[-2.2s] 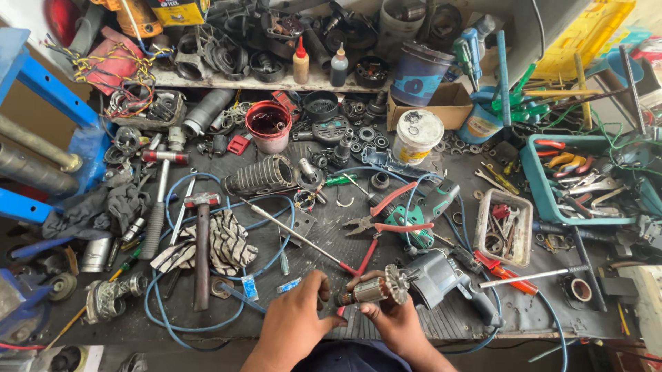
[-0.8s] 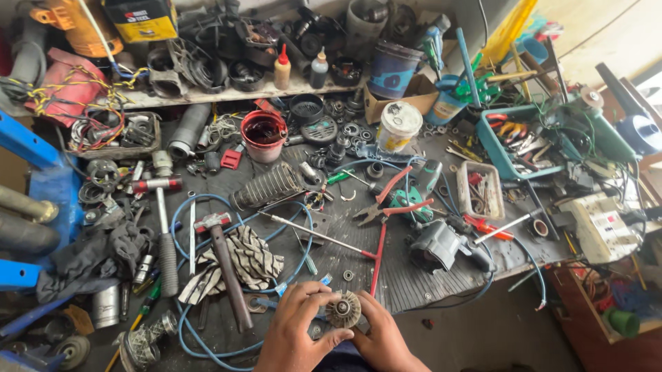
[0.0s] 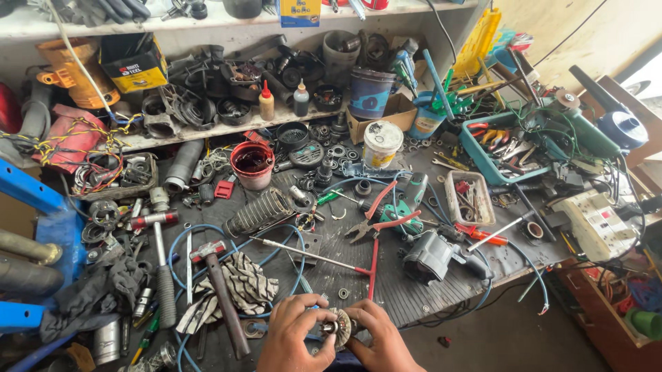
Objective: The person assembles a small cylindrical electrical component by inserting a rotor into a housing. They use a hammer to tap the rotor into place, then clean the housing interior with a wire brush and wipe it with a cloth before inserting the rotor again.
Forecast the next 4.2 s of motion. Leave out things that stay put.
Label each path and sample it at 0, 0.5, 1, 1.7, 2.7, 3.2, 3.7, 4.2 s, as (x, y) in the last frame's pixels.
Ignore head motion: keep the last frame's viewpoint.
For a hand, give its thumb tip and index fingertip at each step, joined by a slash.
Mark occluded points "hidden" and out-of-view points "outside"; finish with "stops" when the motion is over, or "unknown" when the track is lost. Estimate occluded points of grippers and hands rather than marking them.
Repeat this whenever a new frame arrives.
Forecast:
motor rotor with fan: (339, 328) (351, 320) (336, 306) (349, 301) (333, 305) stops
striped cloth rag: (233, 289) (233, 289) (233, 289) (233, 289) (235, 276) (306, 312) (274, 310) (249, 312)
round metal housing cover: (303, 202) (303, 202) (303, 202) (303, 202) (303, 202) (303, 202) (306, 201) (337, 202)
left hand: (329, 341)/(328, 320) (342, 333)/(335, 304) (331, 323)/(320, 299) (334, 283)/(323, 276) (222, 281)/(219, 280) (312, 310)/(314, 299) (253, 335)/(264, 298) (240, 305)/(247, 305)
right hand: (346, 342)/(343, 314) (365, 339)/(363, 312) (414, 299)/(424, 271) (408, 284)/(398, 257) (403, 278)/(400, 250) (329, 295)/(324, 282) (305, 203)/(323, 211) (337, 200)/(344, 200)

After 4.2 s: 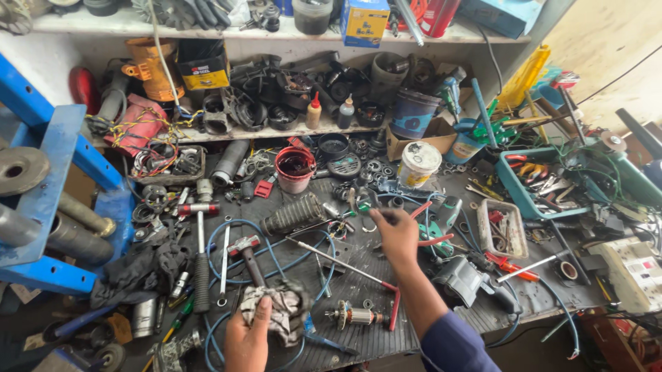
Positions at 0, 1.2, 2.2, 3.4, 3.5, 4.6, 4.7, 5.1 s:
striped cloth rag: (274, 310) (401, 277) (395, 270) stops
round metal housing cover: (372, 214) (428, 273) (451, 271) (459, 236) (463, 231) (465, 244) stops
blue-handled wire brush: (331, 344) (331, 344) (313, 351) hidden hidden (427, 247) (440, 256) (401, 231)
left hand: (266, 301)/(272, 303) (368, 291)/(365, 295) (308, 362)/(309, 336) (399, 290)/(411, 250) (397, 290)/(413, 248) (412, 246)/(409, 236) (413, 249)/(408, 239) (384, 235)/(382, 226)
right hand: (372, 212)/(377, 213) (429, 281)/(438, 281) (451, 243)/(438, 250) (470, 215)/(458, 223) (469, 213)/(459, 219) (456, 227)/(447, 242) (454, 226)/(444, 241) (456, 219)/(453, 235)

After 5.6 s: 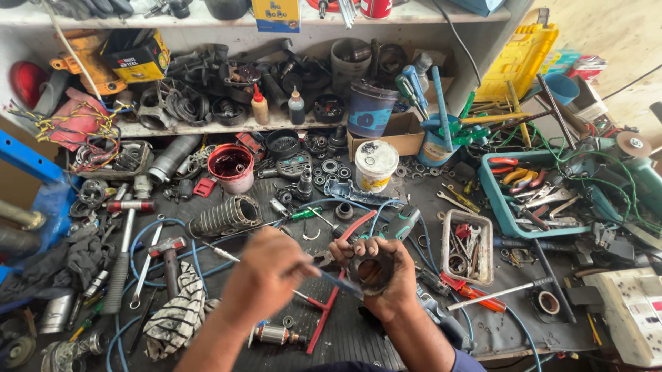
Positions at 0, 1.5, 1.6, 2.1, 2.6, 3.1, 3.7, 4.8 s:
round metal housing cover: (370, 271) (376, 270) (373, 270) (368, 272) (372, 273) (371, 274) (312, 262) (349, 275)
blue-handled wire brush: (333, 279) (320, 267) (338, 287) (329, 277) (337, 288) (340, 282) (307, 260) (304, 272)
left hand: (316, 267)/(299, 258) (318, 267)/(298, 264) (319, 273)/(301, 269) (315, 271)/(298, 266) (324, 281)/(304, 278) (327, 279)/(308, 280) (296, 264)/(281, 263) (282, 280)/(282, 268)
right hand: (382, 240)/(378, 256) (399, 244)/(387, 259) (400, 244)/(389, 260) (386, 241)/(380, 256) (393, 244)/(385, 260) (397, 247)/(388, 262) (385, 242)/(343, 225) (361, 262)/(347, 262)

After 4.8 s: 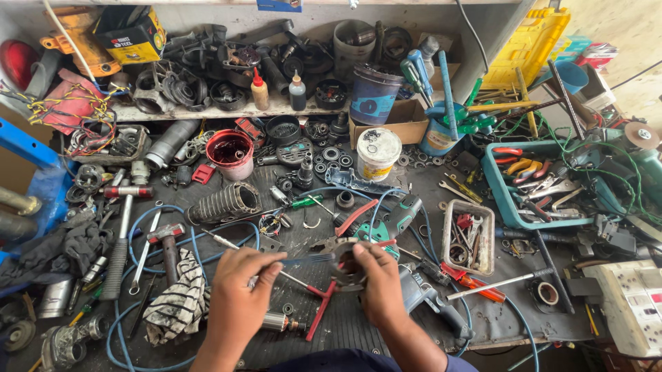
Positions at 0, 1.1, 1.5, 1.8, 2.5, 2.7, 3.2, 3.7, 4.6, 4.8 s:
round metal housing cover: (349, 263) (347, 293) (341, 298) (335, 303) (329, 284) (316, 289) (324, 299) (322, 293) (348, 267) (349, 268)
blue-handled wire brush: (304, 259) (313, 280) (289, 250) (288, 251) (312, 274) (289, 270) (302, 259) (314, 249) (310, 273) (324, 282)
left hand: (282, 268)/(282, 256) (284, 263)/(281, 253) (272, 255)/(270, 247) (271, 252)/(270, 246) (285, 273)/(276, 268) (269, 272)/(259, 266) (230, 257)/(224, 252) (314, 261)/(306, 259) (309, 278)/(293, 265) (317, 280)/(296, 264)
right hand: (362, 250)/(347, 251) (353, 269)/(342, 272) (345, 279)/(334, 283) (339, 287)/(328, 290) (334, 284)/(331, 277) (322, 284)/(320, 271) (331, 291)/(327, 288) (353, 265)/(315, 276) (361, 262)/(346, 262) (363, 260)/(346, 263)

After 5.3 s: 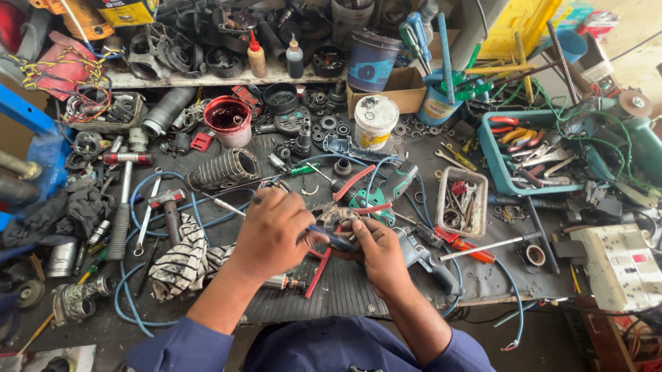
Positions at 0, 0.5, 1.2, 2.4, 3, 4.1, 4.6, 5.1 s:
round metal housing cover: (344, 229) (339, 233) (340, 234) (336, 234) (338, 233) (354, 225) (358, 227) (364, 222)
blue-handled wire brush: (328, 237) (315, 222) (304, 219) (320, 222) (312, 221) (315, 221) (329, 245) (329, 248)
left hand: (319, 230)/(296, 220) (306, 219)/(283, 208) (299, 218)/(277, 207) (313, 218)/(292, 207) (303, 217)/(279, 208) (310, 244)/(301, 223) (311, 239)/(300, 231) (309, 243)/(301, 235)
right hand: (359, 222)/(343, 225) (356, 225)/(340, 227) (352, 226)/(336, 229) (353, 229)/(337, 229) (354, 228)/(338, 230) (364, 221)/(361, 204) (367, 220)/(364, 208) (374, 215)/(374, 200)

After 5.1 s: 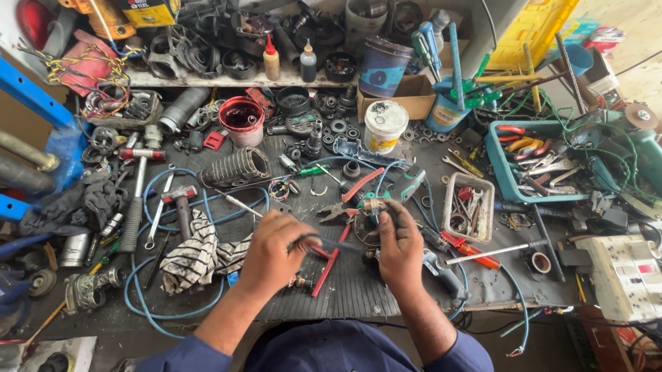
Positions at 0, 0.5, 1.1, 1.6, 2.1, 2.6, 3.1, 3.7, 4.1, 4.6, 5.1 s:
round metal housing cover: (372, 223) (359, 236) (351, 257) (350, 258) (350, 255) (350, 249) (350, 253) (351, 256) (356, 241) (351, 243) (348, 243)
blue-handled wire brush: (339, 246) (310, 221) (323, 244) (321, 234) (322, 231) (326, 245) (324, 242) (312, 222) (332, 220) (336, 225) (335, 224)
left hand: (319, 240)/(311, 232) (298, 219)/(292, 214) (314, 235)/(308, 226) (311, 224)/(309, 218) (306, 219)/(304, 214) (310, 230)/(307, 224) (307, 226)/(303, 222) (301, 218)/(298, 213) (311, 225)/(306, 217) (313, 230)/(310, 225) (313, 229)/(311, 222)
right hand: (383, 216)/(383, 202) (370, 229)/(367, 215) (354, 241)/(346, 238) (353, 241)/(346, 237) (354, 236)/(344, 234) (354, 235)/(346, 234) (354, 236)/(344, 234) (355, 237)/(345, 238) (369, 228)/(358, 220) (363, 230)/(355, 217) (362, 229)/(358, 220)

